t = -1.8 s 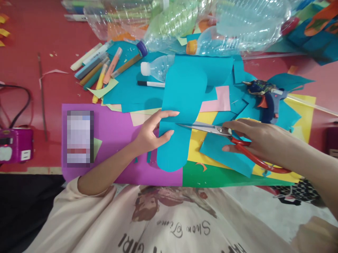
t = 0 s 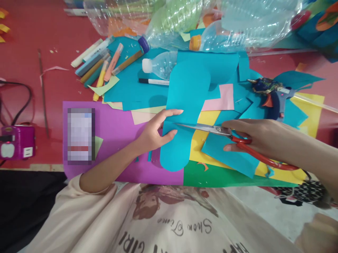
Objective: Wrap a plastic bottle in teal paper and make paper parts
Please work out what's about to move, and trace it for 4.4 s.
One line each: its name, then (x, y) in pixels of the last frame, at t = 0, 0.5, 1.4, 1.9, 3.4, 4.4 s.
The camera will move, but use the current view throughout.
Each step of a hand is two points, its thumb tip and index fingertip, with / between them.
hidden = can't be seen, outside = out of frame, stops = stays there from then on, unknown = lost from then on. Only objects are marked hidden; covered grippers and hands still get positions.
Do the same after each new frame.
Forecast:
red and yellow handled scissors: (237, 136) (236, 136) (232, 137) (231, 137) (228, 138) (256, 131)
rounded oblong teal paper cutout: (184, 115) (184, 116) (185, 116) (185, 116) (185, 117) (183, 139)
left hand: (179, 132)/(182, 113) (179, 132)/(182, 113) (178, 132)/(185, 115) (179, 132)/(184, 116) (175, 130)/(184, 112) (182, 137)/(179, 139)
right hand: (224, 147)/(221, 133) (225, 147)/(221, 133) (218, 147)/(215, 132) (219, 148)/(216, 135) (215, 147)/(212, 133) (251, 140)/(255, 129)

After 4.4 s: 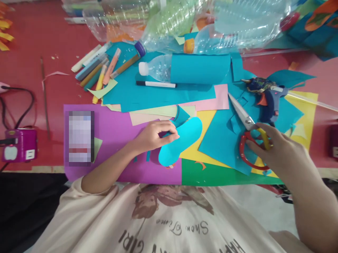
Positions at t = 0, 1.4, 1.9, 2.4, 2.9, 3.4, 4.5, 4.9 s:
rounded oblong teal paper cutout: (180, 138) (175, 148) stops
light green paper sheet: (161, 112) (161, 112) (161, 112) (173, 111) (174, 111) (174, 111) (165, 111) (169, 131)
left hand: (179, 137)/(176, 138) (173, 139)/(185, 139) (171, 127)/(176, 119) (170, 123)/(174, 119) (170, 123)/(174, 119) (169, 123)/(174, 118) (159, 128)/(168, 121) (170, 168)/(181, 162)
right hand: (247, 138)/(252, 128) (257, 115)/(247, 123) (228, 118)/(222, 103) (184, 115)/(179, 112) (184, 114)/(180, 112) (187, 110)/(182, 113) (188, 111)/(175, 104) (211, 131)/(192, 125)

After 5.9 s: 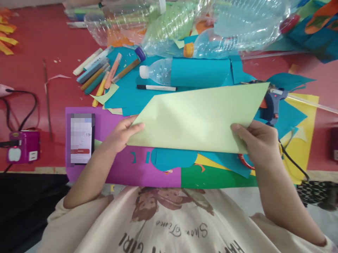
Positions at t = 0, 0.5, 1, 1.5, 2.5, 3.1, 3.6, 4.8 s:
rounded oblong teal paper cutout: (169, 161) (169, 161) (169, 161) (158, 163) (234, 95) (200, 95) stops
light green paper sheet: (193, 121) (184, 125) (164, 116) (160, 118) (159, 149) (157, 154) (155, 153) (149, 154)
small angular teal paper piece: hidden (177, 173) (177, 173) (173, 174) (246, 108) (235, 106) (182, 126) (179, 112)
left hand: (147, 125)/(150, 120) (132, 107)/(135, 92) (116, 106)/(114, 97) (117, 105)/(110, 94) (117, 129)/(121, 115) (149, 145)/(149, 126) (182, 156)/(192, 155) (185, 148)/(191, 127)
right hand: (230, 127)/(232, 129) (230, 126)/(229, 124) (195, 161)/(187, 156) (166, 178)/(158, 159) (246, 100)/(248, 104) (241, 83)/(229, 82) (176, 123)/(178, 130) (198, 116)/(194, 117)

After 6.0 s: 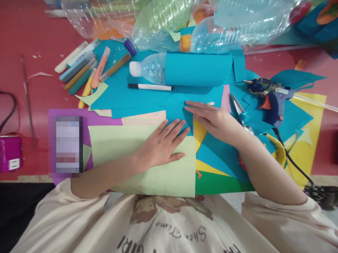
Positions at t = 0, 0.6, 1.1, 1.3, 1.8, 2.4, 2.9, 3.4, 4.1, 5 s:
white marker pen: (152, 87) (152, 87) (152, 87) (141, 87) (177, 92) (210, 104) (220, 117) (232, 84) (195, 129) (192, 129)
black marker cap: (133, 86) (133, 86) (133, 86) (133, 86) (164, 89) (191, 99) (179, 104) stops
left hand: (184, 154)/(189, 129) (185, 157)/(186, 135) (184, 158)/(187, 135) (183, 158)/(187, 135) (185, 157)/(188, 136) (189, 157)/(190, 135) (188, 158)/(190, 135) (190, 163)/(189, 138) stops
right hand: (197, 116)/(180, 110) (198, 115)/(180, 108) (186, 109)/(175, 105) (152, 91)/(145, 94) (171, 92)/(166, 95) (189, 101)/(191, 102) (207, 118)/(202, 96) (224, 99)/(201, 107) (175, 127)/(177, 129) (174, 127)/(174, 130)

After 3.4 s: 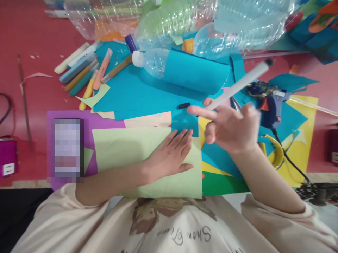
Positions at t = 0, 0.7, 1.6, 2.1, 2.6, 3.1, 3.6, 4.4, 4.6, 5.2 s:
white marker pen: (239, 86) (198, 130) (196, 130) (193, 125) (194, 123) (203, 123) (204, 132) (206, 122) (205, 123) (190, 109)
black marker cap: (184, 105) (184, 105) (184, 105) (184, 105) (184, 114) (190, 111) (179, 123) (179, 123) (178, 124) (163, 105)
left hand: (193, 164)/(191, 139) (193, 165)/(190, 139) (192, 163)/(189, 139) (193, 162)/(191, 138) (188, 147)/(191, 138) (175, 121)/(180, 122) (178, 125)/(177, 121) (179, 128)/(177, 122) (179, 129)/(178, 123) (162, 105)/(162, 104)
right hand: (231, 100)/(207, 107) (179, 128)/(180, 130) (177, 128)/(178, 130) (181, 118)/(171, 112) (184, 117)/(182, 111) (191, 114)/(194, 106) (185, 130)/(186, 116) (195, 114)/(193, 123) (193, 115)/(196, 125) (186, 130)/(182, 127)

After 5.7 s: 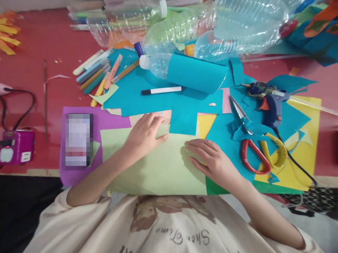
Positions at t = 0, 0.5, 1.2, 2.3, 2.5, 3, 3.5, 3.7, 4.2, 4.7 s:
light green paper sheet: (156, 160) (156, 168) (199, 136) (189, 151) (186, 157) (182, 153) (185, 155) (184, 154) (180, 151) (176, 152)
left hand: (166, 134)/(166, 124) (167, 141)/(161, 145) (167, 120)/(168, 116) (167, 133)/(153, 145) (167, 133)/(159, 146) (169, 129)/(170, 110) (174, 129)/(177, 117) (174, 130)/(176, 117) (173, 126)/(175, 116) (168, 126)/(175, 115)
right hand: (190, 158)/(181, 148) (197, 146)/(194, 130) (242, 115)/(265, 93) (182, 152)/(186, 117) (186, 145)/(184, 126) (187, 137)/(189, 135) (176, 118)/(180, 121) (179, 115)/(183, 119) (182, 112)/(185, 118) (182, 113)/(186, 120)

